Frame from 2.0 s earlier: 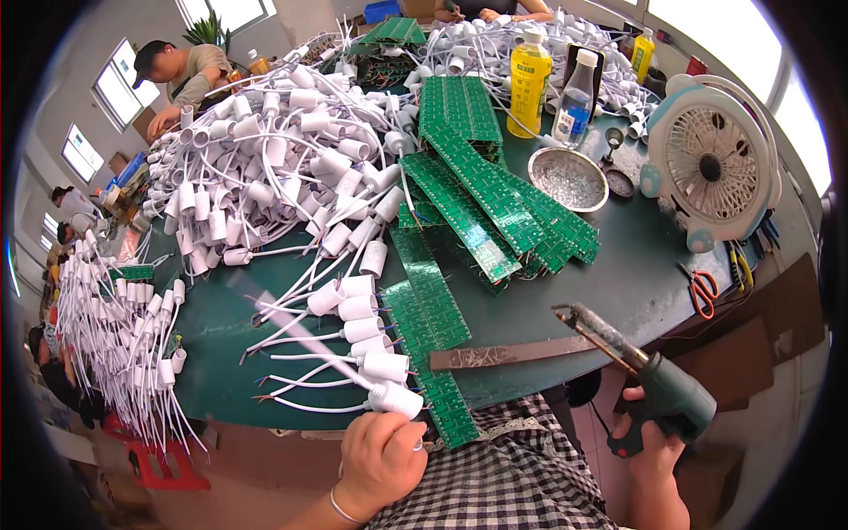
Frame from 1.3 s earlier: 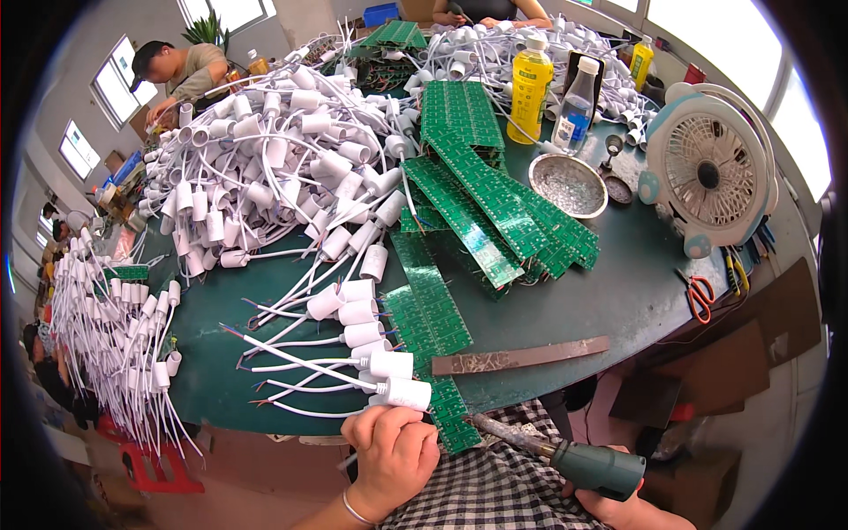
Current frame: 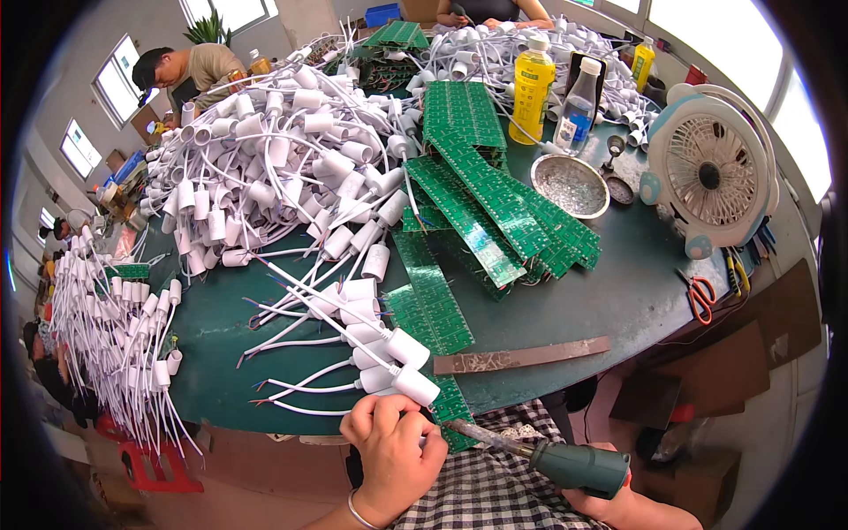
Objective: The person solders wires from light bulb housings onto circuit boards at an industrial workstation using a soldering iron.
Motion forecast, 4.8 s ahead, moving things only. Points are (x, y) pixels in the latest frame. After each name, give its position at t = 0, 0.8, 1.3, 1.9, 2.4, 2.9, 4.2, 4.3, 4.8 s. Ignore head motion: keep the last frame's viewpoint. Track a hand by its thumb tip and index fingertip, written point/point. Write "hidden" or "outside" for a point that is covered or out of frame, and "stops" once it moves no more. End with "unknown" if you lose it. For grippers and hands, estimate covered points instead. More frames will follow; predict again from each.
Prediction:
dark green soldering gun: (572, 466) (578, 467) (566, 470) (597, 453) (589, 453) (607, 436) (617, 419) (617, 420) (620, 438)
white bulb housing with cable: (416, 386) (415, 385) (413, 386) (411, 386) (413, 387) (424, 386) (400, 412) stops
right hand: (562, 487)/(559, 466) (562, 489)/(571, 453) (558, 489)/(553, 474) (580, 469)/(571, 455) (572, 470)/(568, 452) (573, 460)/(578, 434) (592, 442)/(583, 418) (595, 442)/(583, 418) (599, 466)/(592, 432)

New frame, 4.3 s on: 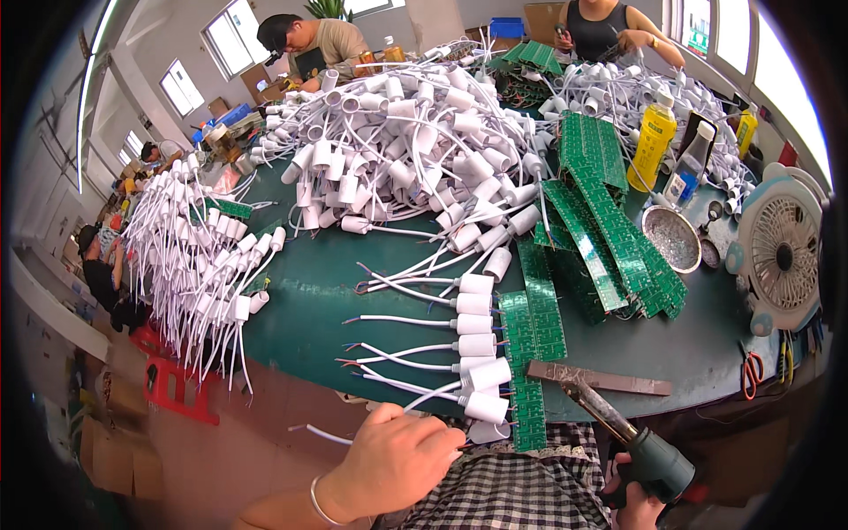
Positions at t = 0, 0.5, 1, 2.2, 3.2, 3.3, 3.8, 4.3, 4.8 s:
dark green soldering gun: (653, 462) (648, 481) (660, 480) (721, 448) (627, 507) (622, 508) (614, 500) (611, 505) (606, 506)
white bulb housing with cable: (488, 432) (488, 432) (482, 431) (532, 422) (521, 390) stops
left hand: (454, 452)/(456, 442) (481, 469)/(483, 462) (468, 473)/(468, 466) (538, 483)/(533, 479) (498, 451)/(495, 440) (500, 447)/(500, 439) stops
right hand: (628, 478)/(626, 452) (622, 502)/(628, 470) (637, 495)/(644, 464) (700, 467)/(702, 444) (601, 521)/(616, 494) (601, 521)/(618, 492) (596, 518)/(598, 494) (595, 516)/(592, 507) (588, 522)/(589, 507)

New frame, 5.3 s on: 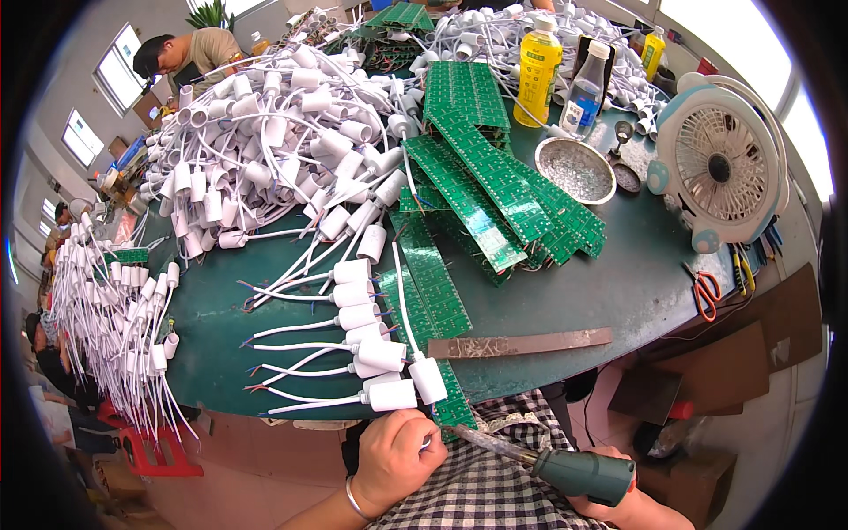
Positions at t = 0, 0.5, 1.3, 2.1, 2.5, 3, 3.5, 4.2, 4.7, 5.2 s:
dark green soldering gun: (576, 473) (608, 414) (540, 386) (518, 394) (550, 398) (595, 461) (580, 466) (705, 383) (731, 225) (722, 325)
right hand: (563, 491)/(560, 475) (583, 454)/(568, 409) (525, 436)/(508, 374) (497, 446)/(480, 386) (522, 450)/(508, 391) (576, 481)/(580, 448) (564, 490)/(572, 453) (684, 410)/(673, 386) (707, 242)/(713, 217) (699, 351)/(685, 328)

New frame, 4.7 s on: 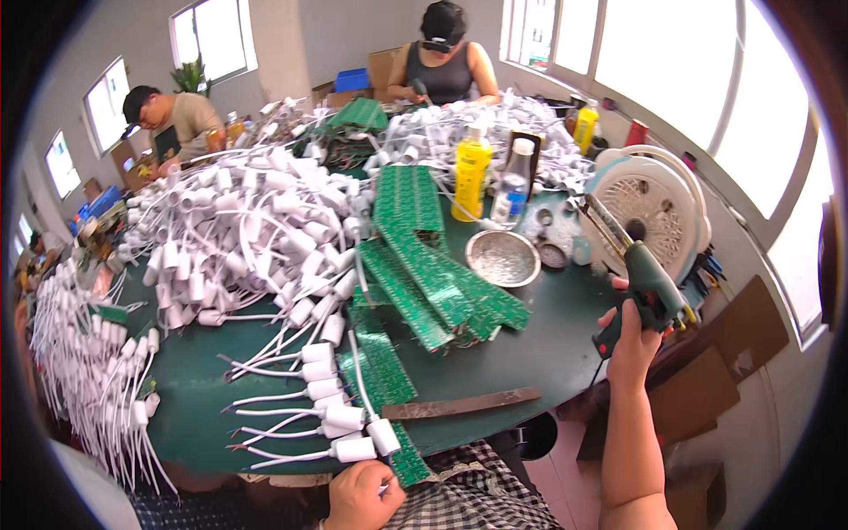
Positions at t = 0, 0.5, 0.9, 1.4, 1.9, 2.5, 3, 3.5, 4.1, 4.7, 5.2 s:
dark green soldering gun: (649, 281) (659, 364) (576, 481) (548, 496) (545, 496) (563, 483) (562, 479) (563, 483) (562, 490) (550, 500) (544, 504)
left hand: (394, 478)/(389, 475) (412, 476)/(407, 469) (403, 480)/(397, 475) unknown
right hand: (627, 300)/(632, 278) (639, 390)/(624, 374) (555, 505)/(546, 488) (536, 517)/(536, 489) (532, 517)/(534, 490) (542, 503)/(546, 475) (539, 497)/(540, 478) (539, 500)/(541, 485) (544, 508)/(547, 480) (536, 518)/(534, 498) (531, 523)/(534, 493)

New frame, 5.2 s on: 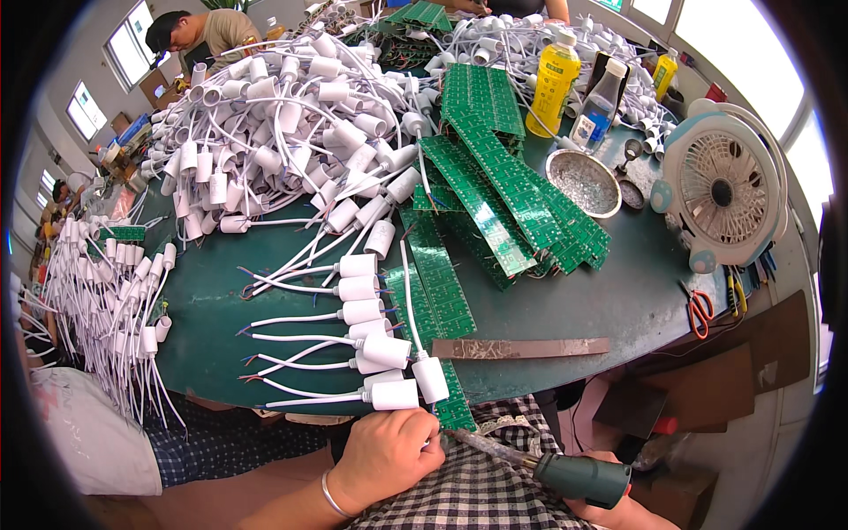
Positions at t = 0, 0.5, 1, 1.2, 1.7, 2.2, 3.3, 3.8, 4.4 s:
dark green soldering gun: (576, 477) (588, 476) (584, 476) (594, 470) (604, 380) (571, 344) (618, 322) (645, 326) (629, 325)
green circuit board strip with wired housings: (431, 352) (431, 352) (431, 352) (431, 352) (431, 352) (431, 352) (414, 403) (368, 464) (77, 301)
white bulb housing with cable: (386, 350) (386, 350) (386, 350) (386, 350) (386, 350) (386, 350) (374, 370) (331, 410) hidden
white bulb housing with cable: (395, 395) (395, 395) (395, 395) (395, 395) (395, 395) (395, 395) (375, 402) (331, 452) hidden
white bulb housing with cable: (431, 379) (431, 379) (431, 379) (431, 379) (431, 379) (431, 379) (409, 404) (370, 459) (86, 336)
white bulb housing with cable: (425, 444) hidden hidden hidden (422, 442) (419, 439) (389, 466) hidden hidden
right hand: (558, 496)/(569, 462) (566, 491)/(573, 464) (565, 489)/(573, 463) (572, 482)/(572, 461) (594, 416)/(580, 339) (572, 378)/(555, 300) (624, 352)/(604, 299) (638, 356)/(616, 315) (602, 366)/(606, 337)

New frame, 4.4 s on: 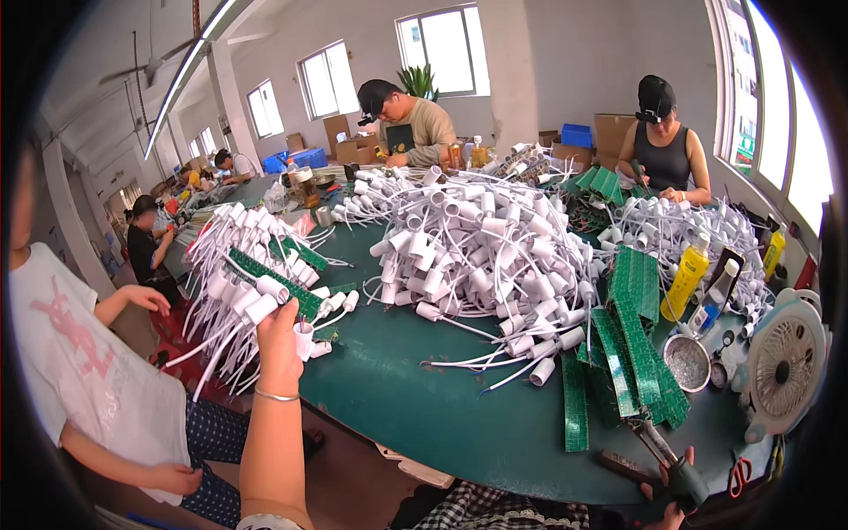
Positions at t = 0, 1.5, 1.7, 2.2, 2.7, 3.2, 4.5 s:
dark green soldering gun: (684, 482) (687, 484) (687, 486) (691, 496) (715, 493) (706, 508) (716, 518)
green circuit board strip with wired housings: (276, 282) (320, 262) (320, 264) (312, 263) stops
green circuit board strip: (637, 347) (637, 347) (637, 347) (637, 347) (645, 359) (610, 370) (540, 438)
left hand: (294, 302)/(293, 288) (348, 288)/(332, 271) (341, 285)/(329, 268) (342, 285)/(331, 266) (622, 341)/(647, 343) (589, 361)/(625, 358) (595, 470)/(602, 460)
right hand: (650, 512)/(663, 490) (659, 472)/(655, 441) (660, 470)/(656, 439) (682, 514)/(691, 475) (698, 508)/(694, 485) (688, 517)/(697, 488) (699, 528)/(706, 503)

